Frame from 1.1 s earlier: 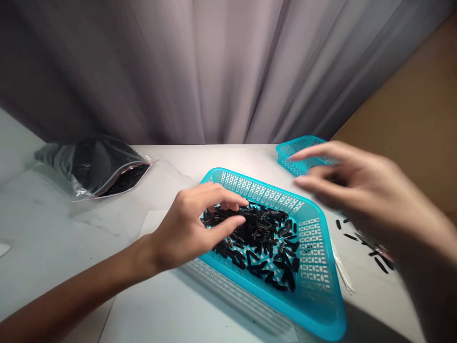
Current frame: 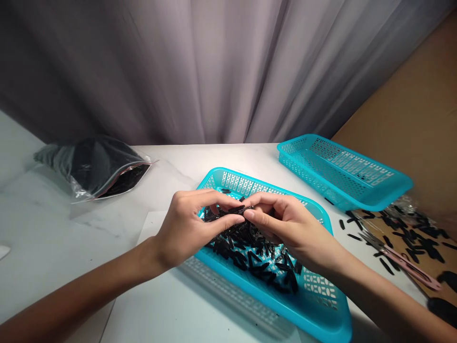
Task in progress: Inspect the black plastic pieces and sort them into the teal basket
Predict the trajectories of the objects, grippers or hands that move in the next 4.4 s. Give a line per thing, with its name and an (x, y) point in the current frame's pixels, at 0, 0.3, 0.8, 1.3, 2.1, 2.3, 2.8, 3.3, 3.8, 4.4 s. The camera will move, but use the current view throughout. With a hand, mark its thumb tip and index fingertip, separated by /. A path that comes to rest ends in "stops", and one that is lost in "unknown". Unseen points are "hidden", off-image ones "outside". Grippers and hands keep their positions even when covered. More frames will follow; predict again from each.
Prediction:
handful of black plastic pieces: (275, 215) (276, 213) (283, 207) (284, 209) (283, 213) (283, 213) (286, 209) (285, 208) (281, 216) (281, 215)
left hand: (241, 217)/(240, 207) (242, 213)/(241, 206) (241, 209)/(239, 202) (241, 213)/(235, 210) (232, 207)/(234, 219) (234, 209)/(235, 215) (238, 214)/(232, 210) (242, 221)/(235, 207) (241, 217)/(236, 211) (241, 215)/(236, 213)
right hand: (244, 208)/(242, 212) (244, 207)/(243, 212) (250, 199)/(249, 208) (249, 203)/(249, 209) (248, 208)/(247, 214) (249, 206)/(248, 212) (251, 205)/(250, 210) (253, 202)/(250, 209) (248, 207)/(245, 215) (247, 208)/(246, 215)

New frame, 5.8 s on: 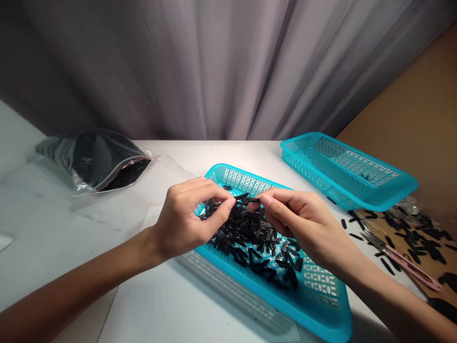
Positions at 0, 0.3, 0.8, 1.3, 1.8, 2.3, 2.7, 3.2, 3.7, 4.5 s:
handful of black plastic pieces: hidden hidden hidden hidden hidden (283, 213) (274, 235) (265, 248) (277, 218) (279, 214)
left hand: (231, 199)/(231, 210) (230, 199)/(229, 211) (229, 200)/(226, 211) (229, 201)/(226, 211) (229, 200)/(227, 211) (229, 199)/(226, 210) (243, 224)/(252, 214) (253, 245)/(249, 243) (236, 210)/(238, 215) (236, 209)/(237, 207)
right hand: (257, 193)/(252, 215) (256, 193)/(251, 217) (255, 196)/(250, 216) (252, 202)/(253, 218) (250, 204)/(253, 218) (247, 210)/(249, 210) (263, 188)/(238, 211) (251, 202)/(244, 236) (243, 209)/(245, 217) (245, 205)/(246, 208)

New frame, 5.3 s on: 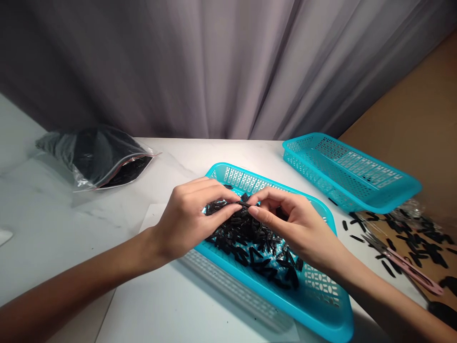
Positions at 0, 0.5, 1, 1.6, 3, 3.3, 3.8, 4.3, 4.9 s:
handful of black plastic pieces: (281, 214) (283, 213) (274, 243) (264, 250) (264, 245) (267, 248) (271, 233) (273, 238) hidden
left hand: (238, 205)/(237, 202) (240, 206)/(237, 204) (264, 254)/(263, 239) (259, 249)/(264, 247) (246, 228)/(257, 222) (243, 219)/(255, 213) (249, 222)/(251, 213) (242, 210)/(240, 213) (238, 200)/(241, 207)
right hand: (248, 204)/(248, 209) (248, 205)/(248, 214) (255, 196)/(239, 218) (247, 208)/(248, 221) (240, 215)/(253, 244) (239, 221)/(257, 246) (246, 206)/(263, 233) (244, 206)/(262, 231) (244, 211)/(244, 219)

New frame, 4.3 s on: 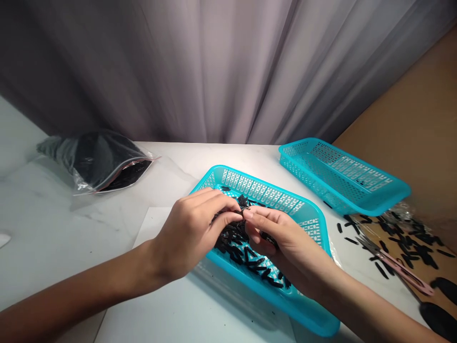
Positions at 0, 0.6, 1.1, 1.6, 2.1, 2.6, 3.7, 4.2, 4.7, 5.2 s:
small black plastic piece: (241, 212) (240, 211) (244, 206) (242, 204) (245, 207) (235, 204) (242, 204) (242, 204) (246, 205) (240, 209)
handful of black plastic pieces: (268, 239) hidden hidden hidden hidden hidden hidden hidden hidden (284, 227)
left hand: (238, 213)/(236, 216) (235, 203)/(237, 210) (236, 203)/(236, 216) (233, 199)/(235, 208) (237, 204)/(239, 209) (231, 190)/(231, 198) (239, 199)/(235, 208) (233, 206)/(233, 213) (241, 205)/(238, 211) (239, 203)/(236, 222)
right hand: (241, 209)/(257, 233) (241, 213)/(240, 221) (247, 205)/(247, 220) (245, 208)/(245, 220) (245, 208)/(260, 232) (242, 209)/(239, 211) (248, 204)/(248, 213) (250, 204)/(248, 209) (251, 203)/(246, 207) (251, 214)/(243, 213)

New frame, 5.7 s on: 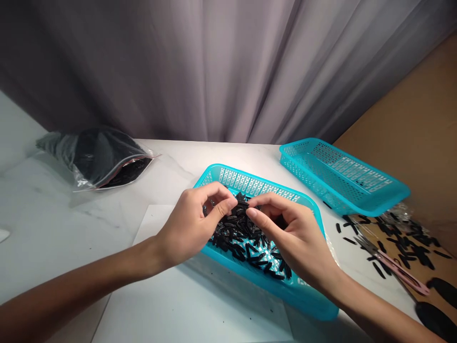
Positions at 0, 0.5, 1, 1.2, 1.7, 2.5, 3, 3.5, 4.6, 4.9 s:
handful of black plastic pieces: (280, 221) (279, 223) hidden hidden hidden hidden hidden (239, 229) (240, 225) (242, 226)
left hand: (238, 197)/(233, 210) (241, 202)/(236, 215) (242, 205)/(236, 222) (242, 206)/(236, 223) (241, 207)/(235, 221) (259, 249)/(264, 236) (244, 237)/(248, 242) (245, 235)/(249, 234) (241, 210)/(243, 213) (242, 208)/(242, 211)
right hand: (247, 208)/(247, 214) (250, 206)/(252, 224) (250, 206)/(252, 226) (248, 207)/(250, 225) (247, 205)/(251, 224) (243, 205)/(244, 223) (240, 208)/(235, 219) (242, 207)/(236, 216) stops

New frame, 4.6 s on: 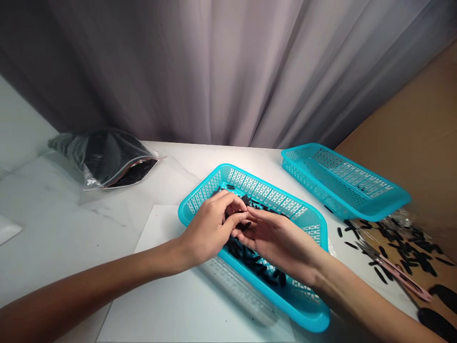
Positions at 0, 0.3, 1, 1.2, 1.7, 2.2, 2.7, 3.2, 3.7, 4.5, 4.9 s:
left hand: (245, 211)/(247, 214) (245, 209)/(245, 212) (247, 213)/(246, 215) (247, 210)/(244, 216) (249, 212)/(245, 212) (247, 207)/(242, 210) (247, 207)/(245, 207) (244, 205)/(244, 203) (245, 207)/(243, 205) (247, 211)/(247, 210) (250, 211)/(247, 209)
right hand: (247, 206)/(237, 212) (246, 211)/(238, 214) (240, 226)/(235, 219) (241, 220)/(236, 221) (242, 212)/(242, 220) (245, 208)/(243, 216) (247, 205)/(249, 216) stops

